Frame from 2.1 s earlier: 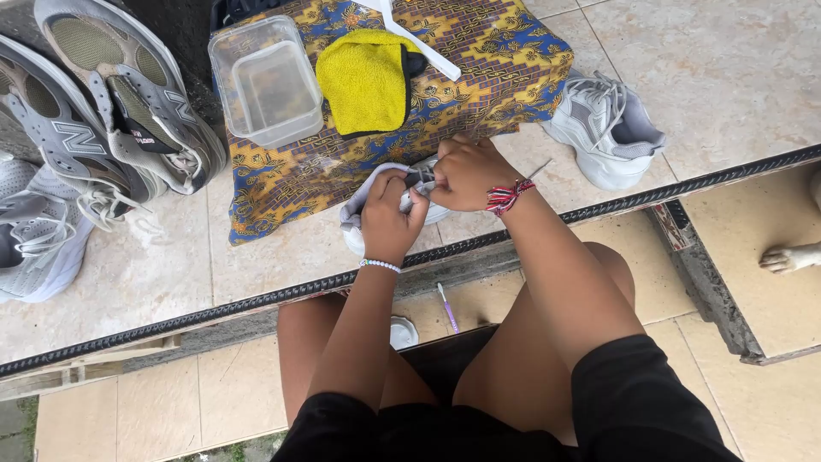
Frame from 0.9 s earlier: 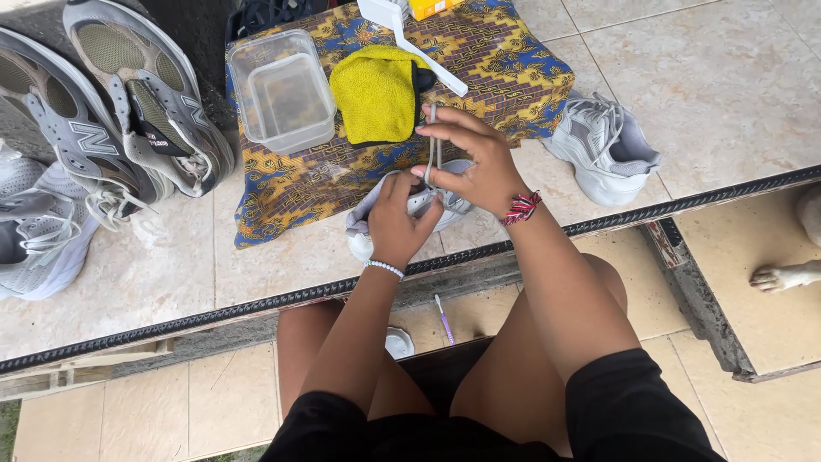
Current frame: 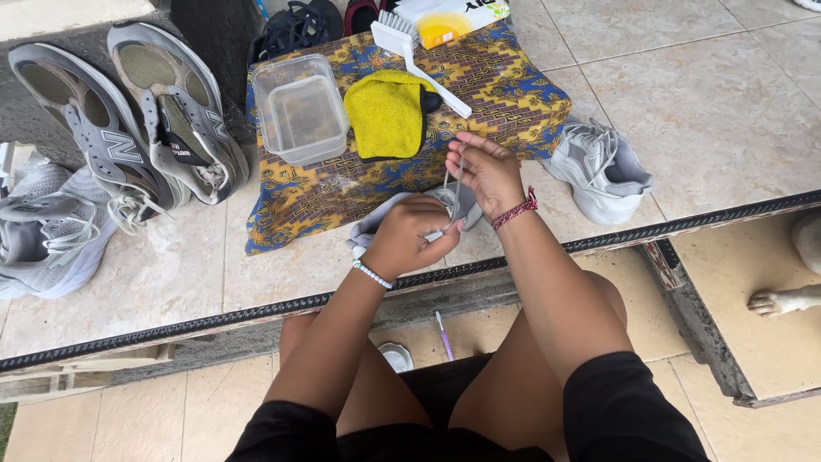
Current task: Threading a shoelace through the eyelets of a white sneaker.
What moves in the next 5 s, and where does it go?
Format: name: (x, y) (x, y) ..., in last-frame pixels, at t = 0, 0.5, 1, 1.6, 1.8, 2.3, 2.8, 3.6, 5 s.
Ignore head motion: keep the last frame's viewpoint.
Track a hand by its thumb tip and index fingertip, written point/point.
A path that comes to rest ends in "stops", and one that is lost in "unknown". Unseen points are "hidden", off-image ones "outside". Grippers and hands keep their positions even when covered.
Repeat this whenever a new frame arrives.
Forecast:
grey shoelace: (457, 193) (471, 170) (482, 172) (431, 198) (431, 204) (440, 210) (448, 199) (423, 199) (427, 202)
left hand: (460, 217)/(433, 246) (424, 202)/(426, 218) (421, 200)/(427, 195) (415, 208)/(422, 194) (414, 202)/(425, 192) (412, 194)/(423, 188) (413, 190)/(417, 190) (411, 189)/(415, 190) (420, 192)/(425, 196)
right hand: (459, 148)/(458, 135) (517, 116)/(516, 100) (556, 114)/(579, 94) (431, 188)/(420, 192) (438, 199)/(426, 207) (447, 213)/(432, 214) (475, 191)/(469, 189) (429, 202)/(423, 199) (434, 209)/(431, 202)

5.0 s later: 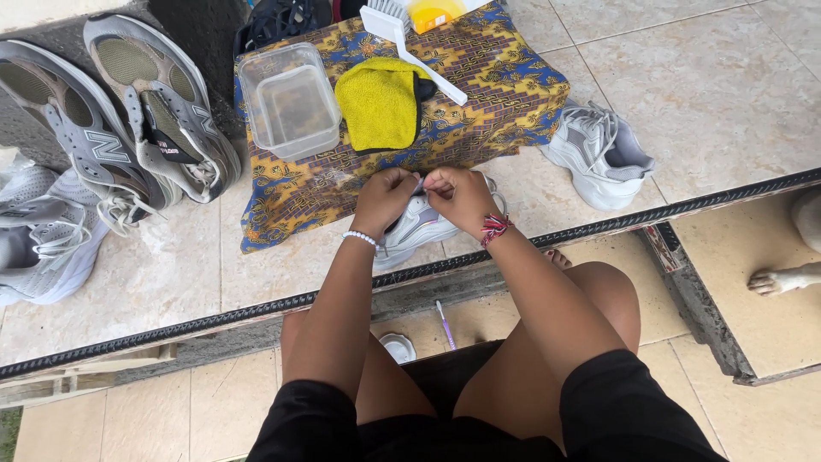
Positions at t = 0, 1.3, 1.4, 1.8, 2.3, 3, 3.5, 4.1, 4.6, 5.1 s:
white and grey sneaker: (421, 221) (423, 222) (426, 228) (425, 213) (421, 210) (419, 207) (419, 205) (422, 209) (424, 209) (427, 203)
grey shoelace: (422, 187) (437, 171) (452, 173) (456, 148) (455, 143) (450, 156) (469, 135) (439, 170) (439, 163) (470, 147)
left hand: (415, 178)/(420, 181) (456, 105)/(460, 110) (485, 156)/(488, 152) (428, 203)/(430, 181) (422, 205)/(406, 192) (432, 210)/(408, 181) (432, 199)/(414, 176) (431, 190)/(434, 191) (437, 180)/(432, 200) (444, 181)/(441, 197)
right hand: (430, 194)/(427, 188) (427, 199)/(441, 196) (427, 180)/(431, 179) (493, 114)/(473, 122) (492, 120)/(477, 122) (478, 156)/(469, 140) (520, 98)/(504, 101) (434, 174)/(421, 181) (443, 149)/(425, 152) (529, 83)/(518, 68)

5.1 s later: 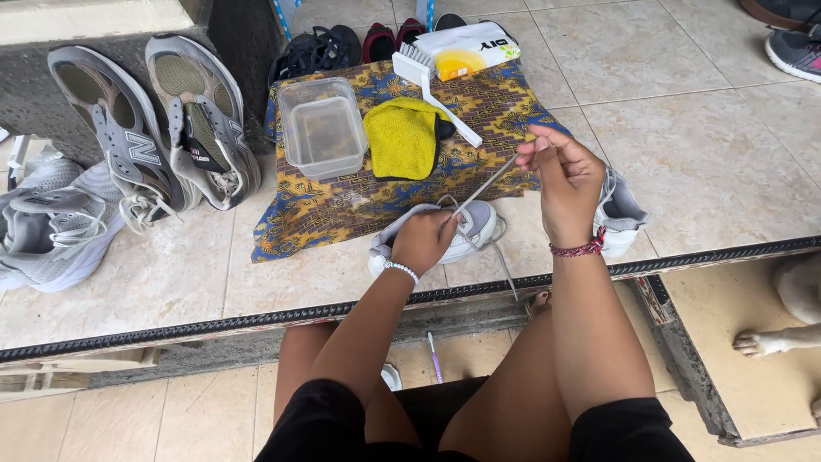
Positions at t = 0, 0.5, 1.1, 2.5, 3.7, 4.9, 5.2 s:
grey shoelace: (482, 189) (496, 192) (468, 205) (447, 224) (464, 212) (476, 211) (466, 233)
left hand: (455, 217)/(450, 231) (443, 239)/(434, 220) (439, 240)/(439, 229) (443, 236)/(440, 227) (445, 239)/(444, 218) (451, 241)/(439, 223) (451, 241)/(440, 224)
right hand: (542, 140)/(533, 126) (537, 142)/(551, 118) (484, 177)/(487, 167) (452, 224)/(443, 227) (462, 215)/(469, 201) (485, 193)/(486, 190) (466, 254)/(469, 248)

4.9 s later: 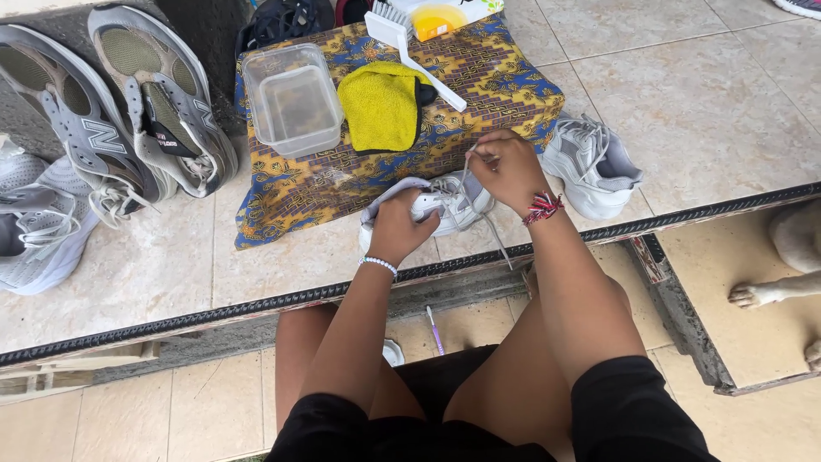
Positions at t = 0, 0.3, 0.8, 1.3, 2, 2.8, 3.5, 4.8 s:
grey shoelace: (464, 177) (455, 201) (452, 188) (458, 161) (484, 161) (474, 177) (449, 184) (449, 179)
left hand: (440, 211)/(427, 193) (440, 211)/(428, 194) (443, 196)/(440, 194) (441, 185)/(437, 159) (429, 217)/(429, 216) (442, 187)/(434, 183) (347, 144)/(339, 134) (411, 180)/(423, 176)
right hand: (472, 158)/(474, 154) (456, 223)/(460, 217) (466, 185)/(455, 181) (476, 154)/(466, 151) (532, 112)/(530, 100) (541, 108)/(541, 86) (541, 111)/(536, 83) (474, 146)/(455, 156)

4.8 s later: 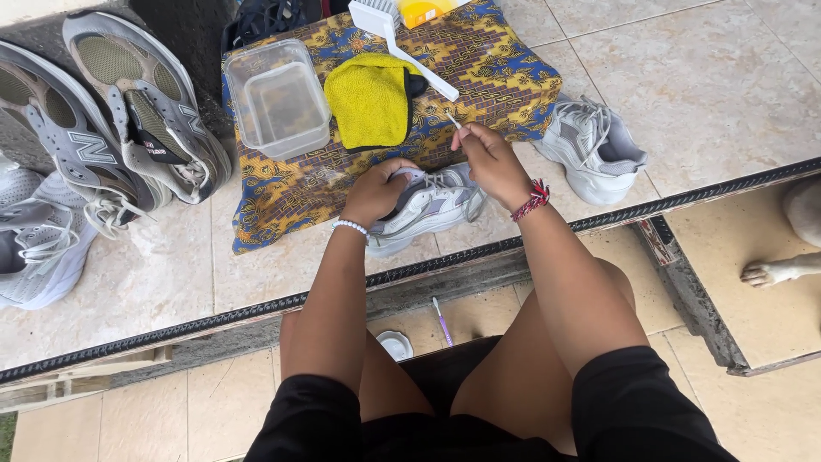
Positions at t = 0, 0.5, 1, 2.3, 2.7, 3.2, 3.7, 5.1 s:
grey shoelace: (444, 173) (421, 176) (421, 182) (420, 186) (430, 190) (432, 187) (434, 185) (432, 172)
left hand: (406, 176)/(418, 171) (410, 176)/(419, 174) (408, 175)/(415, 172) (407, 176)/(409, 175) (409, 174)/(414, 172) (395, 168)/(402, 166) (409, 171)/(414, 172) (419, 168)/(421, 176)
right hand: (468, 138)/(449, 149) (432, 179)/(429, 192) (422, 182)/(431, 192) (426, 184)/(431, 198) (435, 193)/(444, 186) (442, 193)/(439, 184) (435, 198)/(430, 170) (439, 219)/(429, 183)

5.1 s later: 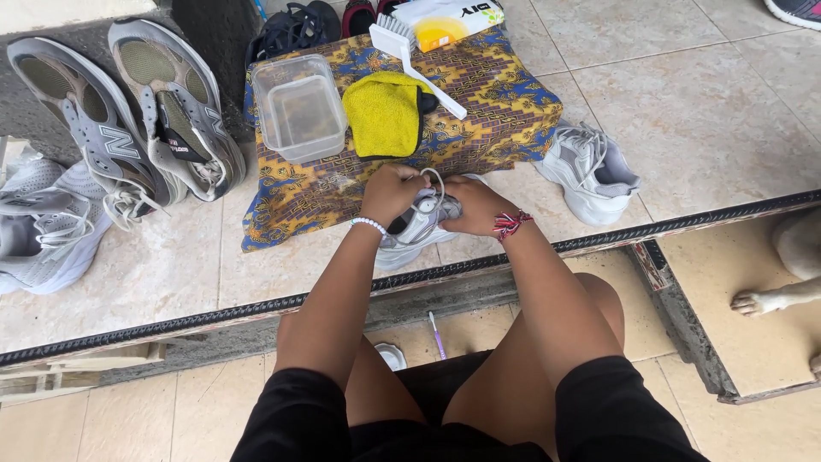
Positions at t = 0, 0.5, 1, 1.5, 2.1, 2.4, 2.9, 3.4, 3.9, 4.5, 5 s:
white and grey sneaker: (423, 222) (425, 213) (430, 208) (430, 208) (431, 203) (428, 205) (428, 206) (433, 209) (437, 207) (435, 213) (428, 219)
grey shoelace: (437, 182) (457, 153) (469, 167) (470, 149) (454, 177) (454, 177) (454, 177) (447, 158) (476, 160) (475, 161) (440, 182)
left hand: (426, 178)/(427, 185) (430, 129)/(445, 131) (454, 148)/(474, 138) (413, 195)/(411, 191) (427, 223)/(428, 204) (421, 236)/(428, 200) (412, 217)/(417, 211) (436, 142)/(445, 144) (413, 197)/(418, 197) (416, 191)/(422, 187) (411, 181)/(420, 180)
right hand: (442, 227)/(434, 193) (447, 199)/(443, 186) (457, 160)/(454, 159) (505, 121)/(507, 111) (459, 209)/(450, 168) (457, 213)/(448, 177) (455, 210)/(449, 178) (437, 181)/(427, 182) (507, 124)/(491, 134) (497, 154)/(480, 133) (461, 183)/(450, 177)

